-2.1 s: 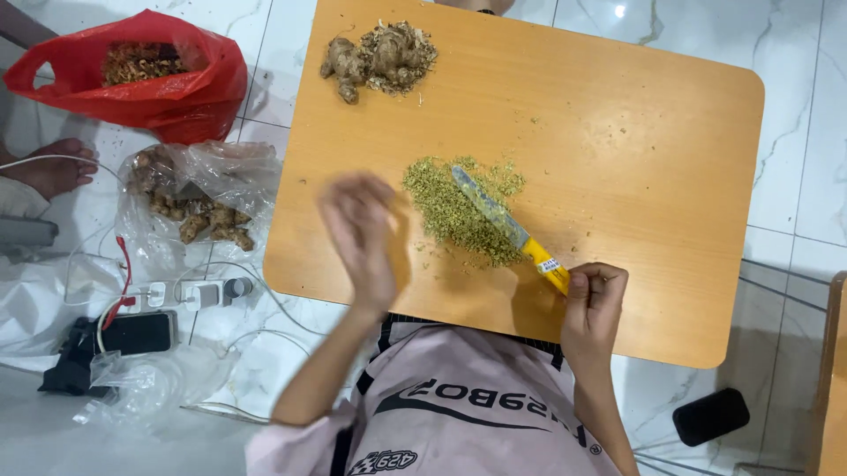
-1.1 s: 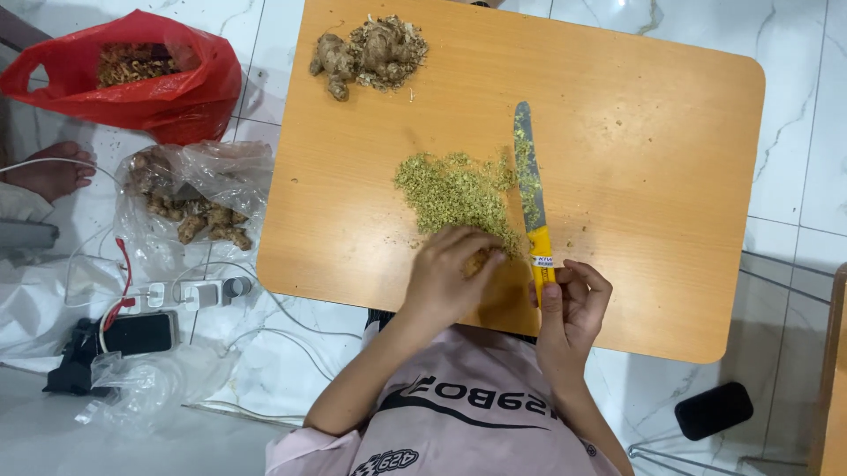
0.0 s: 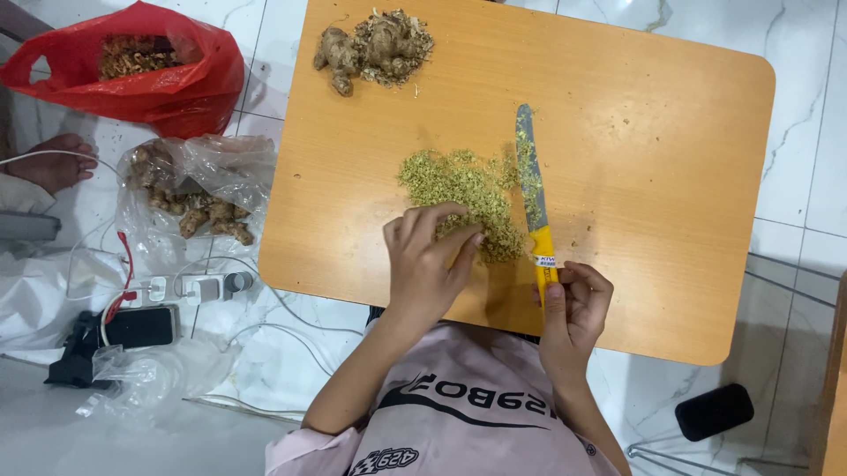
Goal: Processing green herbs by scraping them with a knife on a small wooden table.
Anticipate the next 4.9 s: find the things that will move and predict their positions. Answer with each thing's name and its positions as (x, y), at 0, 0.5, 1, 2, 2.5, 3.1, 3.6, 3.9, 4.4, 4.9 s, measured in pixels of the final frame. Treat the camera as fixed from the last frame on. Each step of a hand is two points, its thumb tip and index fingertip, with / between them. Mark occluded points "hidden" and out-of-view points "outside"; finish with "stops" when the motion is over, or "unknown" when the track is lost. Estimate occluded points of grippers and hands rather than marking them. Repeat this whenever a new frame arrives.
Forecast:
yellow-handled knife: (536, 208) (532, 227) (542, 241) (495, 255) (527, 225) (523, 226) (612, 172) (608, 139) (560, 198) (611, 276)
left hand: (478, 237)/(478, 235) (434, 237)/(456, 226) (414, 233)/(436, 223) (404, 229)/(422, 223) (399, 228)/(419, 219) (413, 231)/(422, 217) (411, 232)/(410, 209) (405, 237)/(425, 213) (409, 237)/(425, 215) (422, 238)/(419, 218)
right hand: (559, 282)/(571, 264) (568, 285)/(570, 252) (570, 293)/(571, 262) (535, 281)/(531, 264) (561, 259)/(565, 234) (557, 261)/(559, 246) (633, 221)/(644, 213) (634, 178)/(640, 170) (598, 230)/(608, 221) (621, 324)/(629, 322)

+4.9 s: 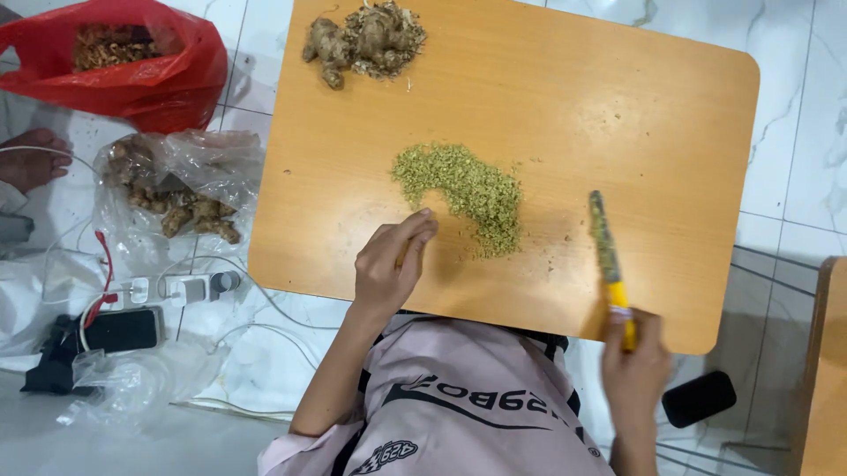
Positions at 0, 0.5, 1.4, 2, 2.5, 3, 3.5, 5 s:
yellow-handled knife: (610, 270) (539, 235) (534, 233) (543, 182) (553, 267) (555, 250) (539, 162) (528, 188)
pile of chopped green herbs: (466, 188) (466, 188) (460, 187) (464, 172) (465, 165) (467, 165) (465, 155) (462, 157)
left hand: (427, 230)/(425, 211) (427, 234)/(432, 232) (408, 233)/(428, 227) (409, 231)/(426, 226) (415, 234)/(417, 221) stops
right hand: (620, 317)/(627, 315) (550, 281)/(566, 274) (569, 247)/(576, 237) (588, 202)/(577, 207) (592, 290)/(597, 267) (596, 262)/(595, 247) (582, 176)/(585, 166) (568, 203)/(547, 205)

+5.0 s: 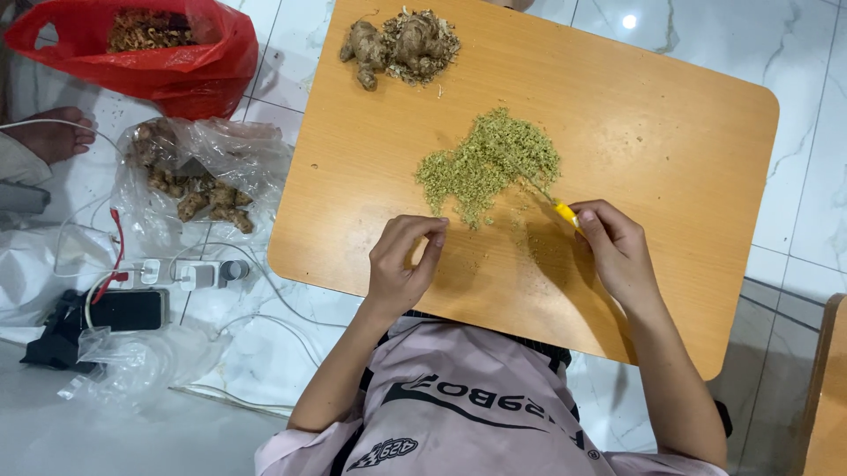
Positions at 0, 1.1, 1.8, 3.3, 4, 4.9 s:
yellow-handled knife: (547, 197) (508, 298) (554, 183) (550, 179) (571, 177) (573, 182)
pile of chopped green herbs: (490, 161) (483, 160) (489, 152) (497, 135) (498, 138) (503, 138)
left hand: (439, 233)/(447, 223) (384, 225)/(379, 209) (360, 224)/(358, 207) stops
right hand: (586, 213)/(564, 214) (550, 323)/(546, 302) (586, 219)/(582, 216) (574, 220)/(575, 214) (599, 221)/(599, 210) (598, 227)/(607, 224)

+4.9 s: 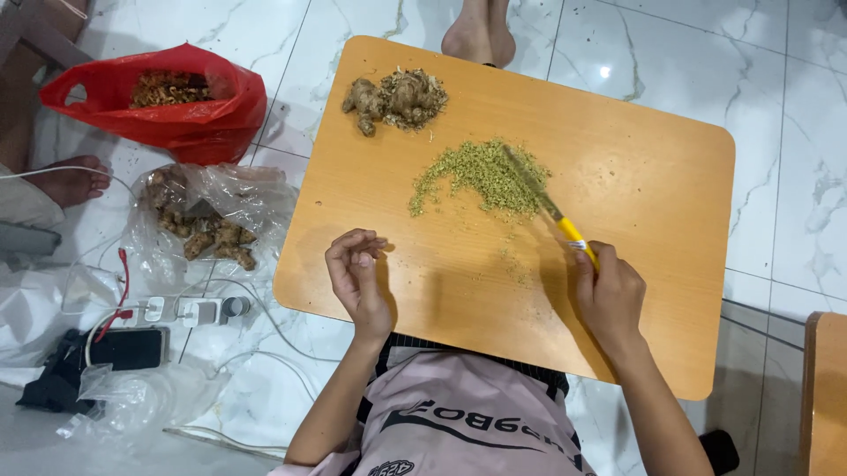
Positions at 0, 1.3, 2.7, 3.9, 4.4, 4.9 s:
yellow-handled knife: (553, 212) (567, 197) (556, 207) (542, 210) (541, 211) (554, 206)
right hand: (578, 252)/(587, 249) (582, 249)/(590, 224) (568, 251)/(584, 222) (559, 253)/(577, 227) (561, 249)/(571, 266) (569, 257)/(576, 259)

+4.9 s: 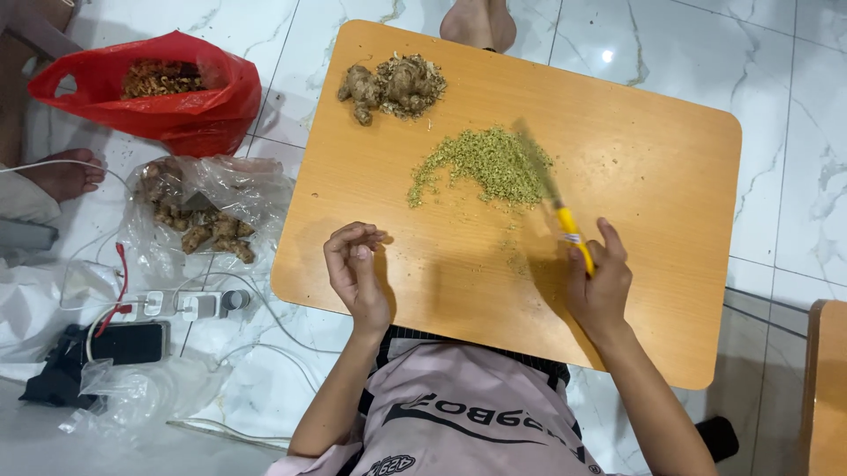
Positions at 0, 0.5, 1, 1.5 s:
yellow-handled knife: (556, 200) (556, 201) (557, 200) (537, 203)
right hand: (570, 252)/(577, 253) (576, 246)/(606, 221) (564, 254)/(572, 256) (553, 252)/(565, 231)

